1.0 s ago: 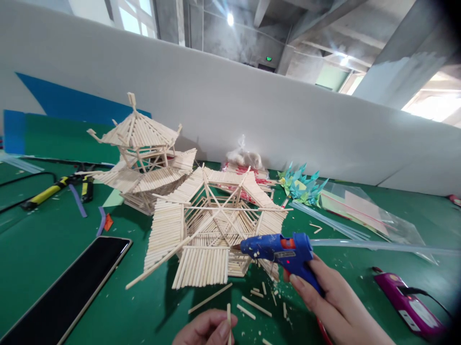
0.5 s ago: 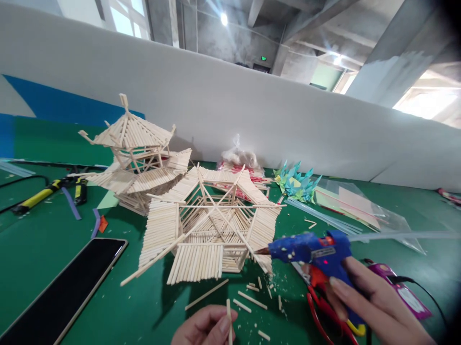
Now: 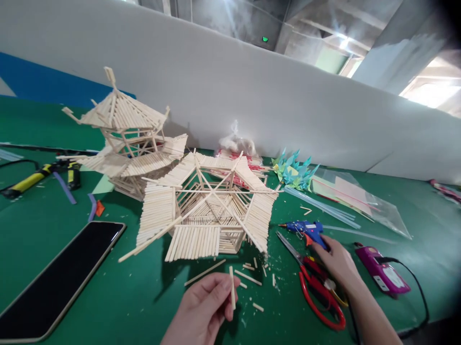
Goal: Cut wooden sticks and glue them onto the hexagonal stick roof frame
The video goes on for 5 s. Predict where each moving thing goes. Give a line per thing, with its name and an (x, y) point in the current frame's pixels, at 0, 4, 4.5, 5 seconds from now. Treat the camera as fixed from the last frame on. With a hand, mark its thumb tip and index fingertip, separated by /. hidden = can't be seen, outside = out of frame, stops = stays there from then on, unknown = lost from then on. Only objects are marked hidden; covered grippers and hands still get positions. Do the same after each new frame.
short wooden stick: (233, 287) (220, 243) stops
right hand: (316, 241)/(317, 235) (221, 245)/(224, 255) stops

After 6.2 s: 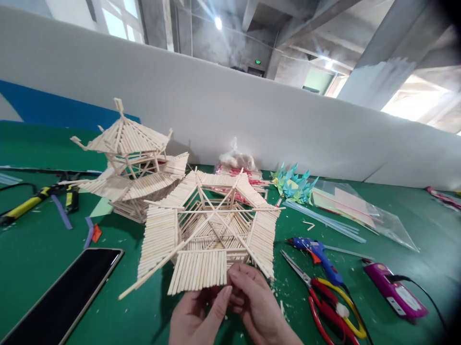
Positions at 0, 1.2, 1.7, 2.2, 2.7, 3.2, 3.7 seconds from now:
left hand: (234, 285)/(225, 277) outside outside outside/(232, 338) (201, 341)/(196, 342) outside/(204, 335) (195, 324)/(194, 312)
right hand: (231, 272)/(235, 287) (281, 300)/(282, 270) (434, 328)/outside unknown

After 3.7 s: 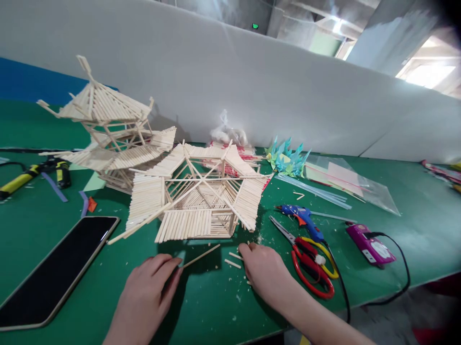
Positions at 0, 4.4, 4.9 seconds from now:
long wooden stick: (201, 256) (211, 247) (211, 245)
right hand: (252, 260)/(243, 259) (211, 229)/(211, 245) (210, 228)/(210, 243)

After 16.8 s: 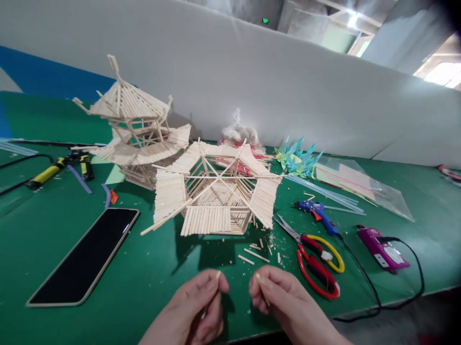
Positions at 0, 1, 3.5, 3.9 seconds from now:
red and yellow scissors: (305, 247) (305, 247) (291, 318) (316, 277)
long wooden stick: hidden (241, 267) (256, 301) (238, 281)
cut wooden stick piece: (258, 278) (248, 266) (264, 299) (244, 281)
right hand: (260, 282)/(251, 307) (256, 263)/(247, 269) outside/(284, 322) (312, 286)/(309, 264)

